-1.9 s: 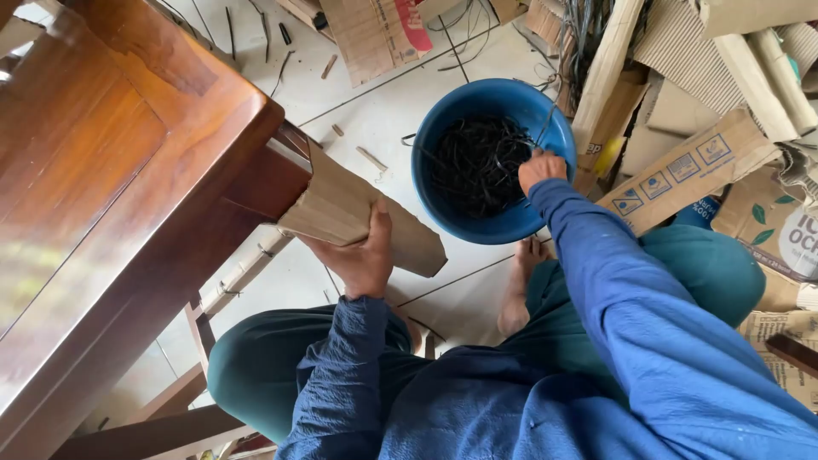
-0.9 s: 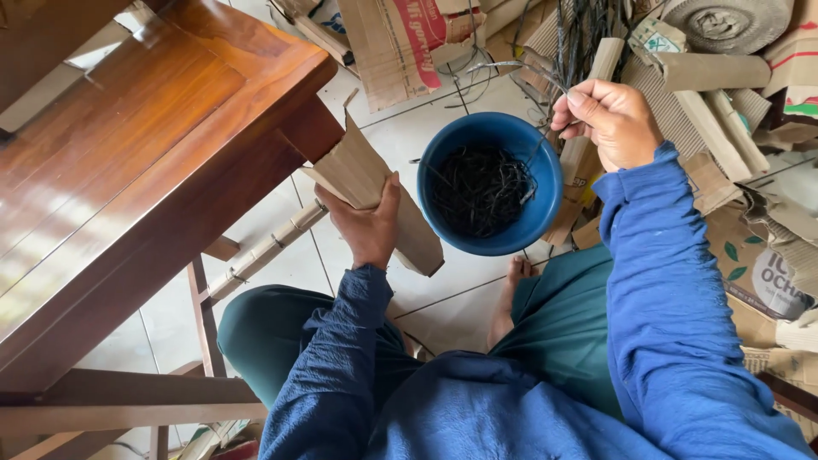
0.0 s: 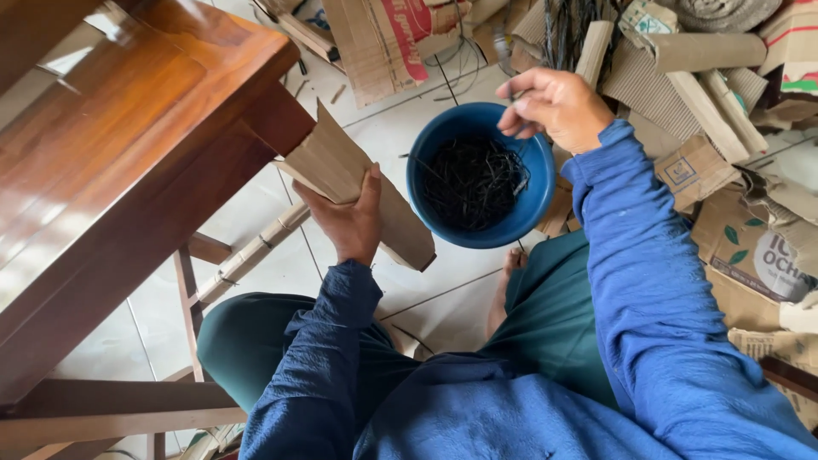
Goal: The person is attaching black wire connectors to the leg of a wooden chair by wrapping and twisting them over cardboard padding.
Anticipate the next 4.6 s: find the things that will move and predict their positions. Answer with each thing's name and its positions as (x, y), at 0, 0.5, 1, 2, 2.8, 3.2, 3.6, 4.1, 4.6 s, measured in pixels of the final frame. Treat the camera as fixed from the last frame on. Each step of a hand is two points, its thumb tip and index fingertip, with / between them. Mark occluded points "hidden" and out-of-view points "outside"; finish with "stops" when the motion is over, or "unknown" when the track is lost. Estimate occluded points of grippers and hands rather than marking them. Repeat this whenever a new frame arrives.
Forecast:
folded brown cardboard sleeve: (355, 189) (354, 182) (353, 181) (350, 182) (359, 202) (356, 205) stops
thin black tie strip: (506, 64) (407, 86) stops
thin black tie strip: hidden (492, 171) (506, 139) (466, 68) (372, 159) (363, 156) (361, 155) (362, 165) (352, 171)
left hand: (374, 166)/(316, 160) (385, 173)/(317, 159) (383, 172)/(312, 158) (377, 168)/(317, 168) (370, 175)/(338, 147) (371, 184)/(345, 150) (369, 177)/(324, 159) (352, 189)/(311, 192) (349, 208)/(351, 209)
right hand: (517, 103)/(501, 97) (490, 177)/(502, 168) (504, 97)/(498, 117) (473, 80)/(469, 88) (372, 152)/(353, 153) (368, 152)/(347, 153) (366, 149)/(351, 151) (335, 182)/(354, 151) (342, 184)/(357, 157)

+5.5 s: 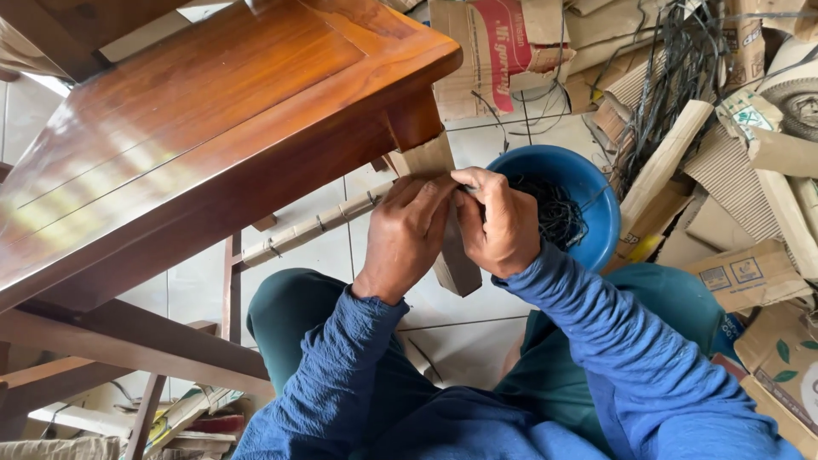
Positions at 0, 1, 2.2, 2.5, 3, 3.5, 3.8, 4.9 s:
thin black tie strip: (460, 188) (464, 185) (446, 182) (438, 186) (444, 195) (433, 191) (443, 182) (452, 176)
left hand: (448, 190)/(458, 179) (459, 189)/(452, 189) (443, 182)/(444, 181) (427, 184)/(416, 173) (441, 199)/(440, 189) (419, 199)/(425, 203) (421, 202)/(432, 207) (441, 196)/(452, 194)
right hand: (458, 191)/(454, 171) (482, 157)/(465, 176) (450, 191)/(449, 171) (450, 193)/(439, 190) (446, 188)/(452, 192) (448, 178)/(463, 185) (453, 171)/(469, 177) (468, 123)/(466, 146)

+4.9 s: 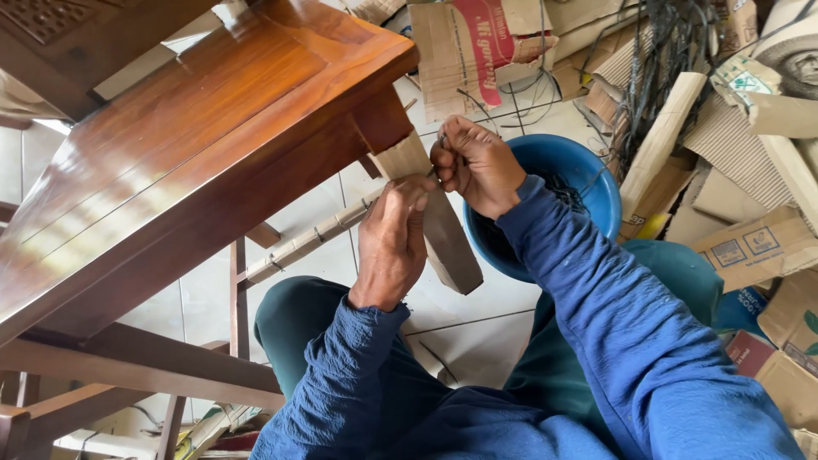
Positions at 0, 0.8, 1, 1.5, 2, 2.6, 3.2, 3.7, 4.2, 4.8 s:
thin black tie strip: (433, 174) (457, 183) (458, 183) (454, 193) (433, 172) (435, 171) (440, 172) (430, 165) (433, 172) (438, 182)
left hand: (420, 194)/(430, 190) (447, 181)/(448, 175) (445, 184)/(452, 179) (444, 187)/(454, 184) (437, 177)/(421, 173) (440, 189)/(418, 164) (439, 188)/(424, 164) (432, 187)/(420, 160) (425, 188)/(412, 167) (437, 192)/(433, 181)
right hand: (447, 120)/(447, 144) (470, 192)/(482, 208) (475, 173)/(466, 194) (448, 164)/(446, 172) (442, 177)/(441, 162) (445, 173)/(448, 170) (450, 169)/(449, 169) (446, 179)/(441, 180) (444, 178)/(438, 183) (440, 180)/(436, 187)

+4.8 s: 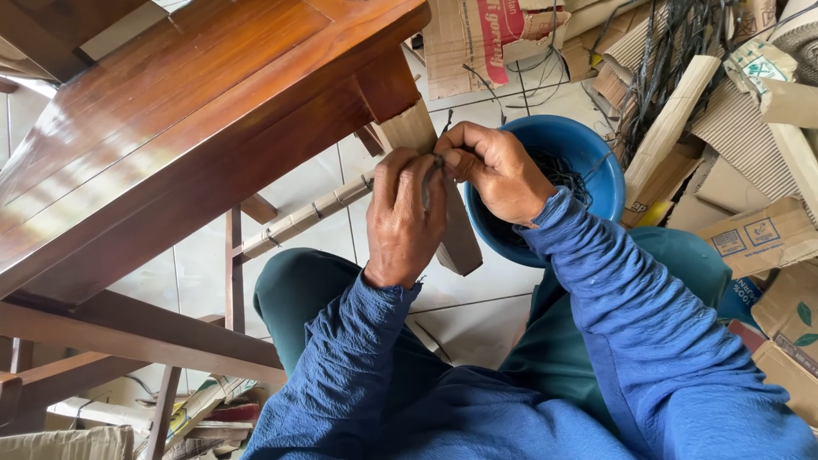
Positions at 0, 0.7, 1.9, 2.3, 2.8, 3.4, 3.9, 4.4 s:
thin black tie strip: hidden hidden hidden hidden hidden hidden (555, 205) (569, 163)
left hand: (435, 167)/(432, 155) (433, 167)/(433, 160) (414, 184)/(419, 182) (428, 170)/(424, 172) (423, 174)/(420, 185) (471, 199)/(461, 202) (485, 201)/(488, 205) (533, 186)/(532, 192)
right hand: (439, 155)/(435, 162) (439, 154)/(435, 160) (449, 134)/(446, 145) (443, 142)/(445, 149) (445, 136)/(447, 149) (545, 129)/(534, 135) (555, 206)/(558, 206) (570, 165)/(570, 175)

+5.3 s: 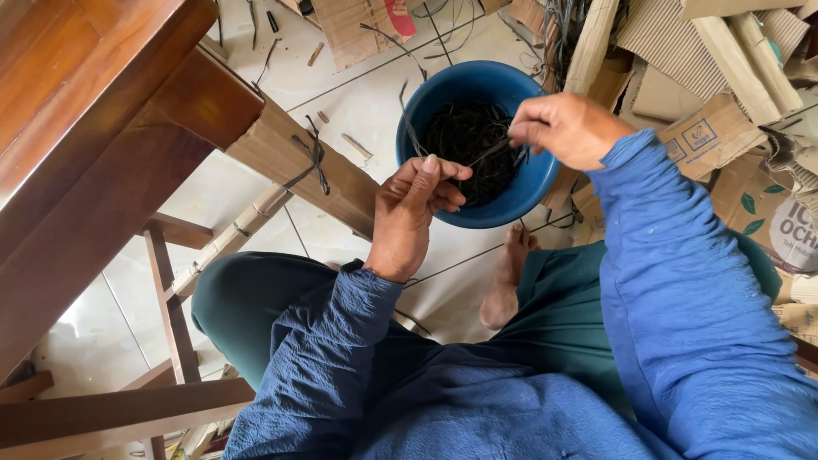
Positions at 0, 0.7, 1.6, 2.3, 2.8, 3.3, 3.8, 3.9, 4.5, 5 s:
thin black tie strip: (483, 156) (483, 142) (425, 231) (393, 204) (393, 180) (392, 181) (364, 239) (369, 247) (407, 264) (402, 263)
left hand: (433, 162)/(456, 175) (392, 183)/(414, 180) (405, 263)/(415, 275) (348, 232)/(352, 239) (348, 213)/(346, 191) (347, 215)/(334, 190) (350, 215)/(346, 218) (345, 217)/(339, 214) (398, 251)/(407, 260) (395, 240)/(409, 253)
right hand: (511, 133)/(515, 142) (555, 78)/(566, 89) (439, 184)/(433, 177) (476, 81)/(459, 89) (386, 179)/(383, 189) (387, 177)/(382, 189) (385, 180)/(387, 191) (390, 175)/(389, 185) (417, 230)/(424, 240) (414, 254)/(423, 268)

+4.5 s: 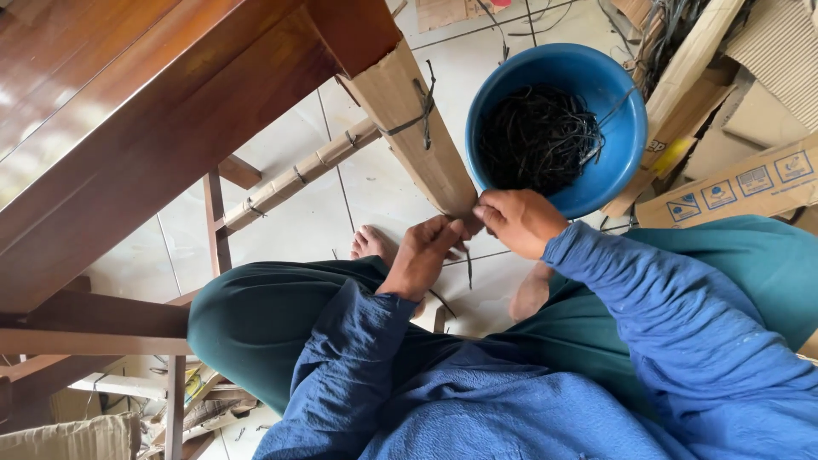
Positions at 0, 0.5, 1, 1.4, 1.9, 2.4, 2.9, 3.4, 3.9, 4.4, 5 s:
thin black tie strip: (465, 240) (461, 238) (467, 218) (470, 220) (463, 212) (463, 210) (457, 212) (462, 204) (451, 214) (461, 211) (454, 214)
left hand: (461, 225)/(466, 237) (460, 214)/(471, 230) (473, 209)/(477, 224) (463, 213)/(467, 225) (466, 219)/(464, 229) (467, 216)/(466, 228) (464, 218)/(464, 221) (440, 219)/(442, 221) (436, 217)/(437, 227) (431, 219)/(435, 227) (436, 229)/(441, 233)
right hand: (482, 208)/(486, 220) (475, 232)/(481, 248) (461, 242)/(477, 251) (483, 226)/(493, 238) (470, 212)/(468, 214) (468, 210)/(463, 210) (467, 210)/(463, 205) (490, 195)/(502, 201) (461, 254)/(463, 261) (497, 207)/(501, 229) (490, 204)/(498, 221)

